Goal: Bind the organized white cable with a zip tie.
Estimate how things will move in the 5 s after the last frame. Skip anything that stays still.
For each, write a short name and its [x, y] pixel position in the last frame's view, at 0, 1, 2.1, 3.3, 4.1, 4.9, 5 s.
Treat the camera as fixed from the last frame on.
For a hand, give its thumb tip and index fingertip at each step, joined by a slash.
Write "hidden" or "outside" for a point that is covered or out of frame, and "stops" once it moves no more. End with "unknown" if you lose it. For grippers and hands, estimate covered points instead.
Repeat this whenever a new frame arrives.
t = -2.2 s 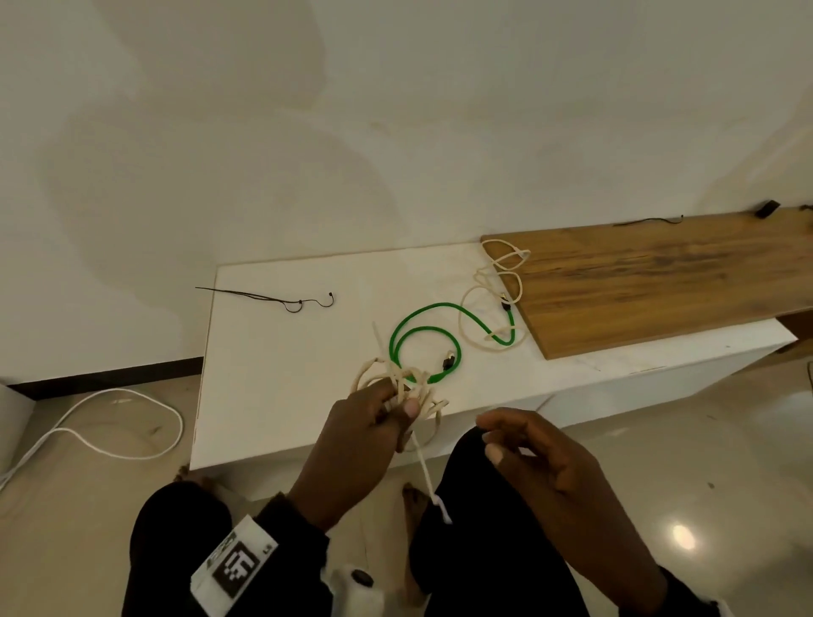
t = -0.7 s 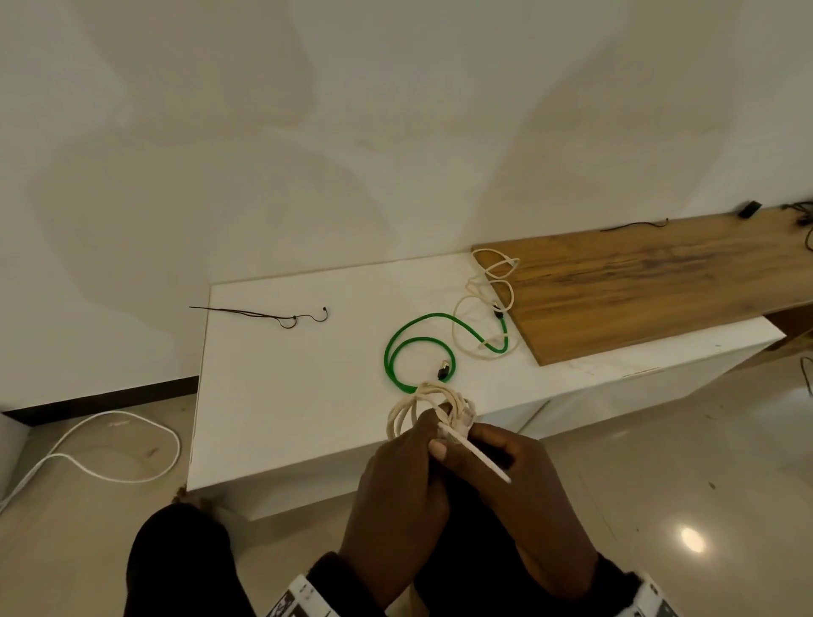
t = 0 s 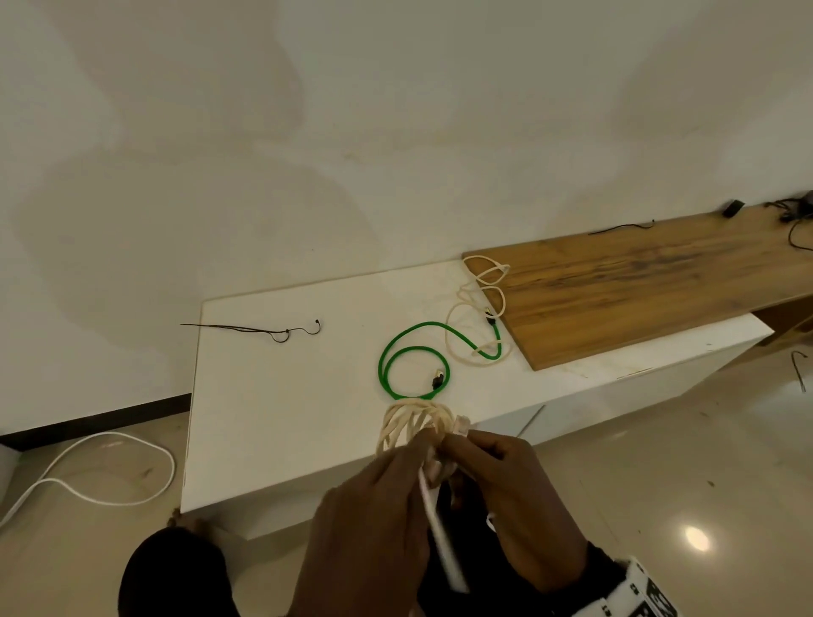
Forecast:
coiled white cable: [419, 422] [415, 472] [429, 432] [422, 460] [365, 428] [343, 415] [341, 410]
white zip tie: [434, 522] [371, 428] [412, 400] [479, 504] [415, 442] [411, 450] [411, 442]
left hand: [438, 484]/[450, 422] [408, 400]/[394, 450] [459, 478]/[426, 432] [456, 502]/[475, 459] [369, 428]/[391, 404] [358, 438]/[367, 398] [354, 432]/[364, 394]
right hand: [438, 438]/[428, 466] [400, 483]/[387, 482] [439, 447]/[423, 445] [479, 513]/[435, 500] [485, 499]/[437, 466] [487, 497]/[463, 457] [488, 486]/[467, 450]

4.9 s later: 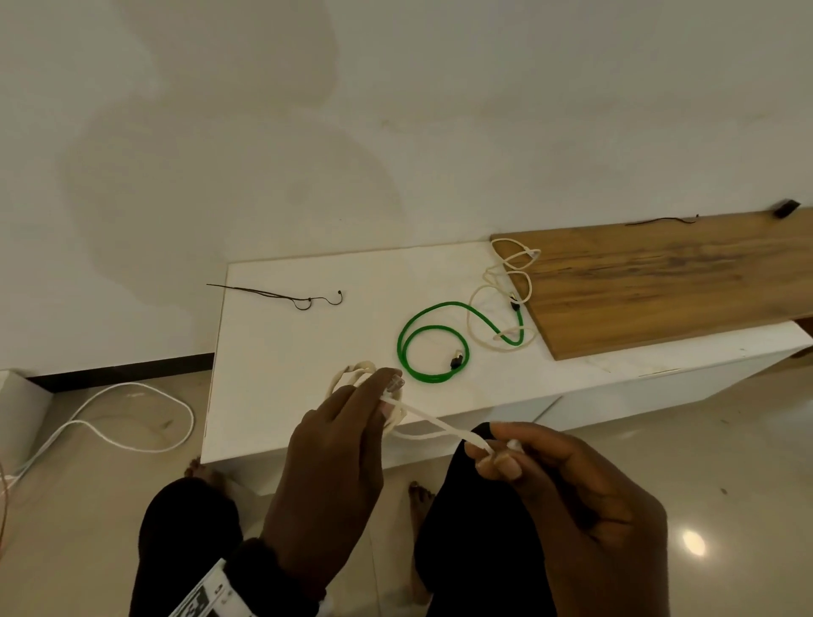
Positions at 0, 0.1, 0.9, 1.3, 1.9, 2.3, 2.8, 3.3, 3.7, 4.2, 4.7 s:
coiled white cable: [368, 384] [367, 379] [376, 364] [378, 367] [394, 389] [405, 402] [380, 375] stops
white zip tie: [438, 425] [440, 416] [459, 397] [462, 397] [488, 430] [496, 442] [471, 421] stops
left hand: [383, 408]/[393, 369] [380, 402]/[390, 366] [402, 387]/[410, 351] [407, 390]/[416, 353] [426, 424]/[439, 383] [440, 437]/[458, 406] [411, 402]/[418, 369] [412, 399]/[419, 365] stops
right hand: [523, 478]/[495, 436] [525, 468]/[500, 429] [541, 445]/[528, 415] [538, 444]/[525, 415] [558, 431]/[553, 398] [582, 433]/[560, 393] [541, 447]/[546, 419] [546, 462]/[535, 419] [540, 454]/[535, 416] stops

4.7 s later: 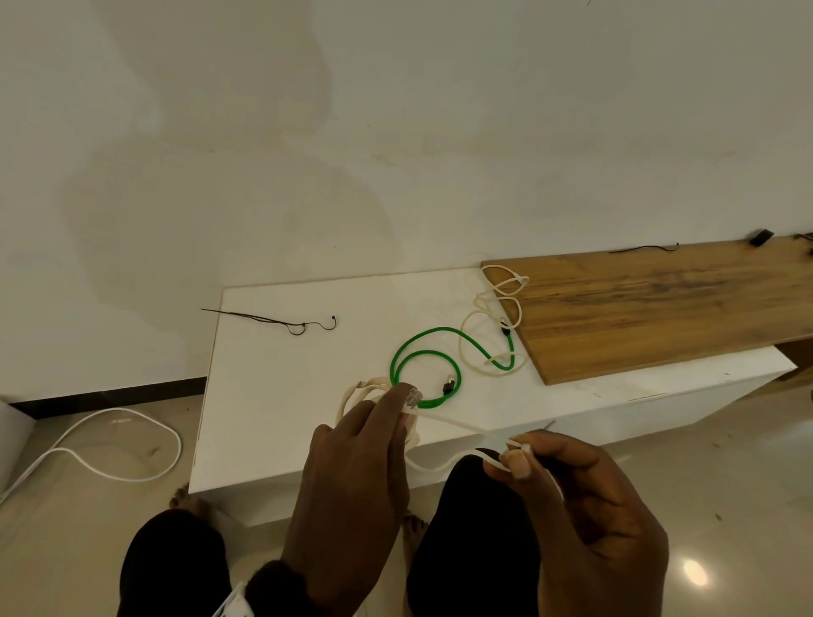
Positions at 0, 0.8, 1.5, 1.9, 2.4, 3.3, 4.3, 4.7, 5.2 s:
coiled white cable: [375, 397] [420, 453] [431, 484] [425, 479] [404, 440] [429, 461] [363, 415] stops
white zip tie: [462, 454] [503, 451] [514, 489] [509, 487] [466, 434] [490, 457] [449, 419] stops
left hand: [407, 422]/[413, 390] [461, 501]/[480, 463] [478, 494]/[494, 445] [467, 505]/[484, 457] [430, 475]/[445, 451] [454, 494]/[465, 445] [385, 428]/[395, 413] [386, 427]/[397, 408] [391, 427]/[402, 408]
right hand: [523, 486]/[520, 448] [539, 459]/[548, 441] [551, 467]/[544, 461] [557, 484]/[537, 450] [534, 406]/[503, 398] [522, 394]/[504, 374] [505, 455]/[517, 410] [513, 454]/[527, 401] [518, 448]/[532, 401]

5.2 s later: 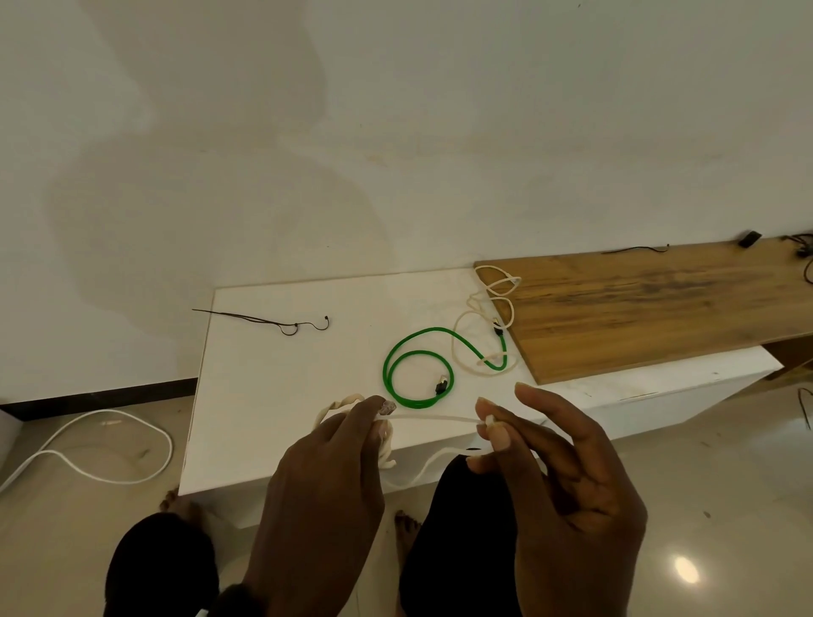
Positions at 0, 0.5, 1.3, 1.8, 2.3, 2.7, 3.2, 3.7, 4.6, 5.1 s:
coiled white cable: [356, 413] [369, 425] [383, 445] [398, 459] [399, 462] [404, 468] [401, 489] [375, 473] [393, 529] [378, 494]
white zip tie: [441, 419] [445, 414] [464, 444] [447, 432] [458, 446] [447, 447] [442, 463] [407, 486] [430, 493] [425, 470]
left hand: [381, 427]/[392, 408] [395, 438]/[409, 411] [429, 495]/[435, 451] [408, 471]/[427, 439] [419, 477]/[435, 446] [414, 476]/[432, 443] [394, 449]/[420, 443] [361, 430]/[387, 403] [391, 473]/[419, 479] [370, 417]/[403, 439]
right hand: [505, 447]/[519, 400] [505, 430]/[513, 405] [501, 411]/[501, 385] [492, 423]/[482, 389] [491, 418]/[474, 392] [491, 415]/[474, 395] [461, 438]/[474, 372] [459, 433]/[427, 432] [475, 428]/[464, 430] [410, 498]/[404, 479]

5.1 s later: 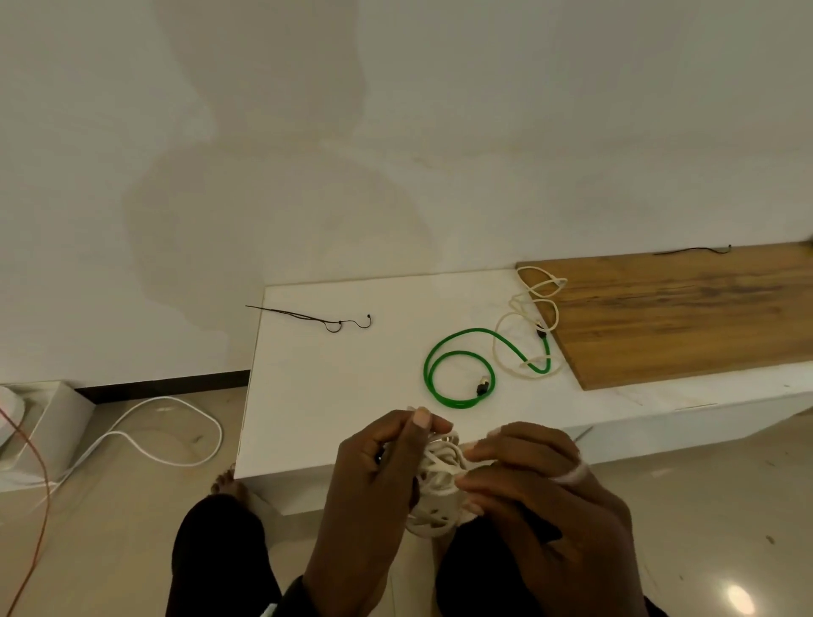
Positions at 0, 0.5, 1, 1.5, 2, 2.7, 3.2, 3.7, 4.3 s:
coiled white cable: [437, 486] [471, 525] [470, 508] [405, 428] [408, 430] [417, 431] [417, 433] [422, 441] [422, 439]
white zip tie: [483, 466] [511, 480] [514, 490] [486, 505] [495, 501] [509, 506] stops
left hand: [428, 411]/[459, 434] [496, 486]/[506, 485] [492, 463]/[519, 461] [451, 449]/[458, 440] [464, 464]/[466, 453] [479, 462]/[477, 457] [481, 458]/[475, 442] [480, 469]/[472, 456] [477, 467]/[474, 455]
right hand: [470, 492]/[461, 474] [512, 419]/[493, 430] [527, 415]/[477, 400] [495, 456]/[480, 434] [536, 480]/[485, 425] [538, 492]/[516, 426] [522, 488]/[507, 433] [508, 484]/[491, 433] [495, 467]/[494, 455]

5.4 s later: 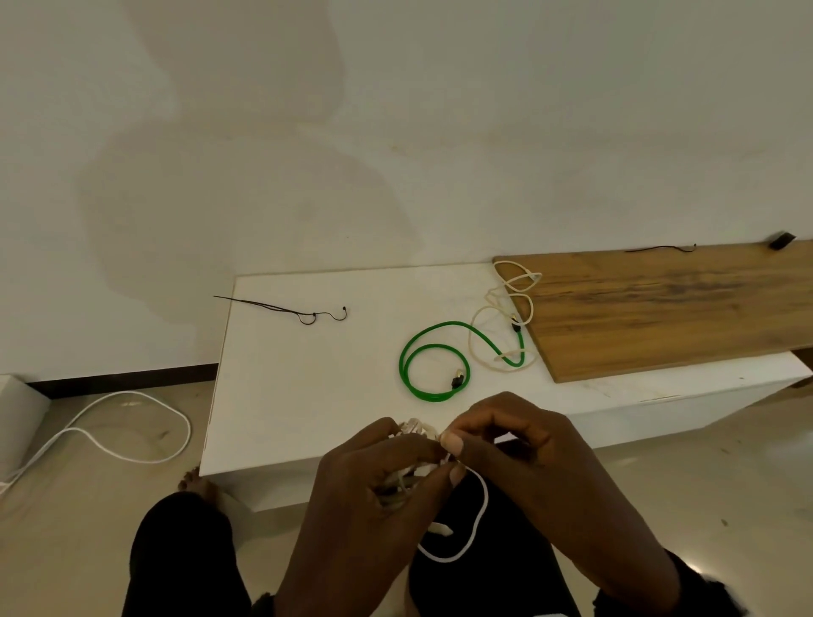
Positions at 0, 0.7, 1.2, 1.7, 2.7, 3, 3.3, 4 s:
coiled white cable: [409, 477] [428, 526] [428, 526] [411, 503] [414, 500] [408, 501] [410, 478] [370, 392]
white zip tie: [483, 506] [465, 477] [487, 452] [489, 511] [475, 326] [479, 340] [490, 327] [382, 288]
left hand: [460, 474]/[463, 476] [449, 471]/[460, 490] [443, 482]/[460, 502] [419, 452]/[439, 470] [470, 523]/[461, 450] [449, 513]/[450, 468] [438, 480]/[448, 450] [383, 357]/[375, 347]
right hand: [460, 440]/[442, 434] [442, 453]/[432, 455] [503, 386]/[467, 391] [444, 517]/[407, 463] [463, 322]/[437, 344] [464, 337]/[442, 359] [473, 319]/[451, 338] [374, 383]/[372, 394]

